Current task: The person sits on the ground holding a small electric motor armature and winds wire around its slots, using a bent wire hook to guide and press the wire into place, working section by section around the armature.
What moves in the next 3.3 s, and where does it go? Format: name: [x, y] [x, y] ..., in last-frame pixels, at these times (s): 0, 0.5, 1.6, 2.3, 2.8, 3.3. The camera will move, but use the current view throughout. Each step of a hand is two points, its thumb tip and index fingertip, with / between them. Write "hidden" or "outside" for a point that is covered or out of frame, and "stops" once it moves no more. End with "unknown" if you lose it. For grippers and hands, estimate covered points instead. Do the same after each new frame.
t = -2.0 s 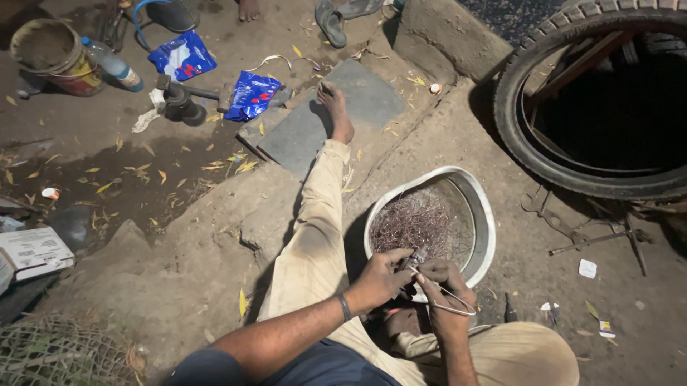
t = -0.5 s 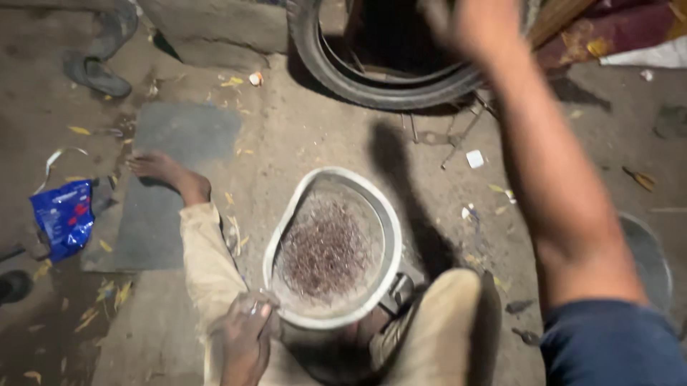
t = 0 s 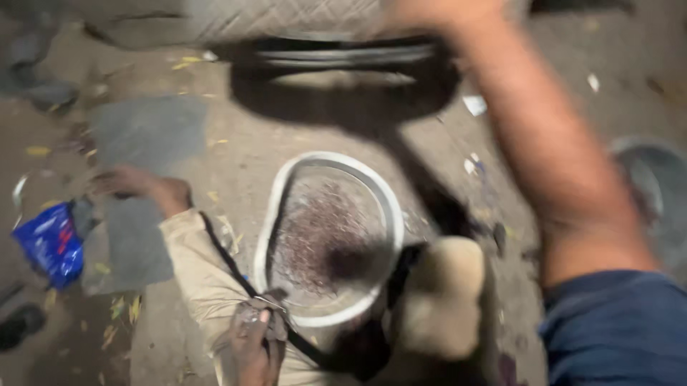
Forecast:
small motor armature: [258, 309] [233, 360] [267, 351] [289, 365] [289, 364] [272, 337]
bent wire hook: [268, 303] [240, 339] [279, 337] [303, 352] [304, 350] [285, 324]
worn motorcycle tire: [393, 57] [431, 126] [468, 201] [588, 307] [603, 349] outside
left hand: [264, 315]/[262, 305] [249, 343]/[242, 328] [280, 357]/[261, 328] [293, 375]/[280, 355] [301, 373]/[293, 353] [281, 344]/[269, 324]

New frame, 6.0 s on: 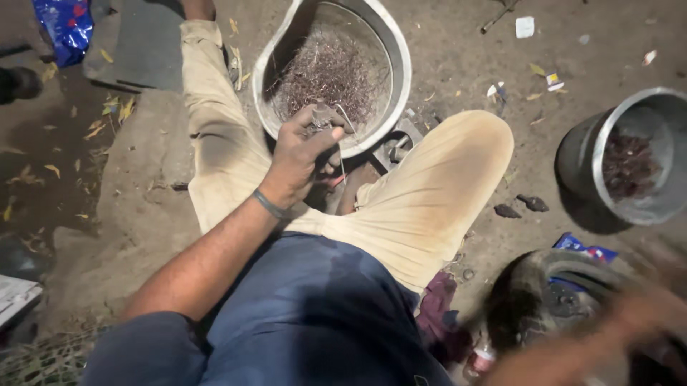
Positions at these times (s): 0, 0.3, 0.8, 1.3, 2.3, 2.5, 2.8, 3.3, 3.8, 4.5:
small motor armature: [320, 124] [288, 128] [282, 138] [275, 125] [307, 117] [304, 123] [306, 124] [294, 117] [295, 128] [289, 140]
bent wire hook: [343, 134] [333, 131] [319, 128] [408, 89] [376, 114] [345, 138] [331, 142] [345, 131] [329, 153] [345, 142]
left hand: [339, 133]/[342, 128] [309, 137]/[308, 116] [296, 148]/[295, 131] [281, 153]/[285, 118] [302, 122]/[310, 103] [288, 113]/[308, 100] [294, 116]/[309, 103] [267, 110]/[294, 102] [284, 111]/[302, 118] [268, 113]/[308, 111]
right hand: [658, 261]/[686, 259] [324, 165]/[319, 143] [318, 157]/[315, 151] [357, 107]/[361, 94] [345, 122]/[337, 108] [320, 137]/[319, 117] [312, 133]/[312, 125] [322, 131]/[324, 129] [306, 146]/[310, 142] [333, 144]/[341, 139]

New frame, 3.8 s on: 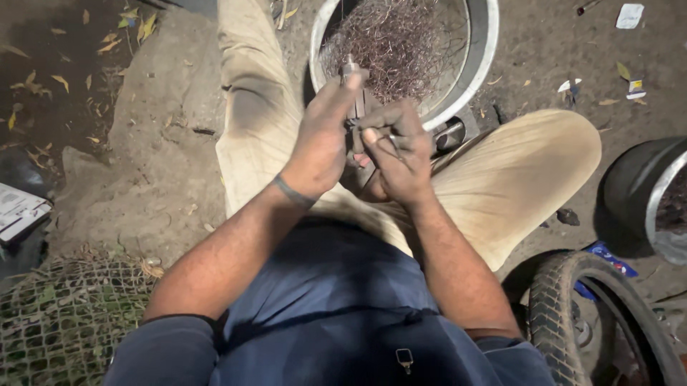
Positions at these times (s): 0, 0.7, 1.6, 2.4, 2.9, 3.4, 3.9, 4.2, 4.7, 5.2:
small motor armature: [354, 102] [349, 119] [359, 116] [366, 113] [361, 109] hidden hidden hidden hidden hidden
bent wire hook: [391, 144] [417, 137] hidden hidden [411, 168] hidden hidden hidden [446, 97] [421, 136]
left hand: [348, 81]/[363, 90] [331, 84]/[377, 88] [350, 62]/[373, 102] [348, 53]/[381, 88] [332, 56]/[371, 92] [396, 86]/[400, 97] [402, 130]/[408, 118] [385, 110]/[394, 108] [394, 110]/[392, 114] [392, 87]/[385, 89]
right hand: [367, 130]/[372, 125] [402, 138]/[412, 133] [387, 139]/[390, 130] [410, 140]/[418, 139] [380, 155]/[386, 154] [385, 158]/[386, 150] [458, 104]/[465, 99] [424, 114]/[427, 90] [426, 94]/[409, 121] [391, 131]/[384, 137]

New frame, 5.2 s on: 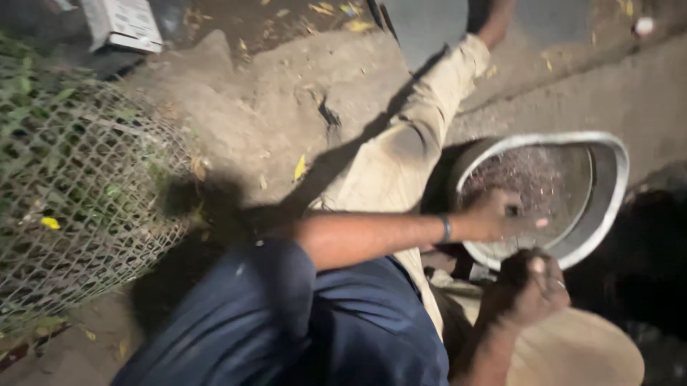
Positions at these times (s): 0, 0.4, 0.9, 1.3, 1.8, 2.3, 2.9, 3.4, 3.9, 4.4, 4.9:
small motor armature: hidden [504, 203] [500, 226] [484, 195] [483, 215] [482, 227] [474, 244] [488, 237] [474, 189] [475, 214] [447, 141]
bent wire hook: [558, 284] [527, 287] [553, 300] [542, 287] [537, 273] [545, 275] hidden hidden [572, 295] [640, 349] [605, 314]
left hand: [541, 228]/[517, 220] [532, 216]/[517, 214] [511, 199]/[512, 223] [497, 162]/[507, 197] [485, 194]/[506, 199] [498, 201]/[517, 216] [505, 229]/[496, 247] [505, 227]/[499, 233] [483, 160]/[503, 181] [502, 191]/[487, 223] [449, 102]/[460, 131]
right hand: [539, 261]/[518, 257] [528, 267]/[504, 266] [560, 268]/[528, 251] [532, 263]/[510, 260] [518, 252]/[536, 236] [547, 256]/[516, 262] [590, 281]/[559, 267] [525, 246]/[510, 243] [579, 275]/[545, 286] [640, 330]/[591, 324] [592, 293]/[572, 294]

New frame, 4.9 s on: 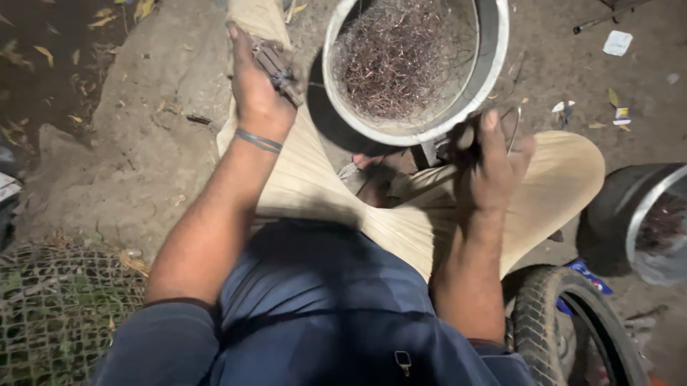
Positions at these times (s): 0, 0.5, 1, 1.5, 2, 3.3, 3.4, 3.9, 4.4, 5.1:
small motor armature: [274, 69] [335, 92] [336, 109] [336, 115] [348, 133] [341, 103] [344, 105] [357, 107] [335, 108] [312, 108]
bent wire hook: [514, 127] [376, 133] [393, 144] [443, 119] [396, 126] [414, 130] [376, 120] [377, 120] [433, 103] [418, 121]
left hand: [234, 28]/[275, 48] [294, 44]/[344, 65] [318, 47]/[354, 86] [322, 55]/[351, 91] [350, 76]/[364, 105] [330, 74]/[337, 65] [333, 77]/[341, 68] [357, 81]/[363, 68] [327, 71]/[355, 68] [297, 63]/[330, 74]
right hand: [491, 115]/[477, 129] [344, 138]/[350, 113] [372, 134]/[372, 138] [407, 109]/[407, 96] [368, 135]/[372, 127] [385, 128]/[394, 110] [364, 131]/[372, 107] [368, 130]/[380, 118] [410, 102]/[417, 107] [398, 117]/[406, 119]

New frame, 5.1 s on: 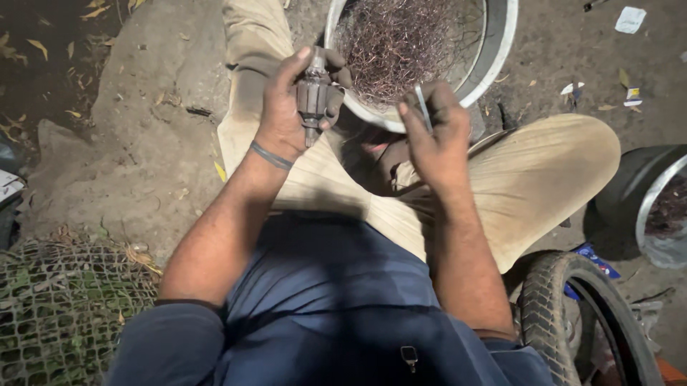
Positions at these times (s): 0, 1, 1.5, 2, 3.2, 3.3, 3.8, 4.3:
small motor armature: [313, 96] [260, 52] [324, 87] hidden [407, 33] [415, 18] [393, 101] [382, 109]
bent wire hook: [423, 108] [533, 91] [580, 103] [539, 121] [573, 86] [573, 83] [496, 115] [473, 135]
left hand: [297, 49]/[331, 61] [233, 37]/[239, 20] [310, 86]/[322, 49] [389, 103]/[406, 76] [412, 47]/[404, 35] [431, 33]/[427, 15] [396, 132]/[410, 61] [397, 139]/[403, 84]
right hand: [402, 105]/[411, 107] [496, 74]/[505, 78] [594, 93]/[537, 82] [537, 77]/[505, 92] [562, 73]/[508, 91] [559, 73]/[510, 86] [445, 112]/[462, 102] [430, 116]/[446, 112]

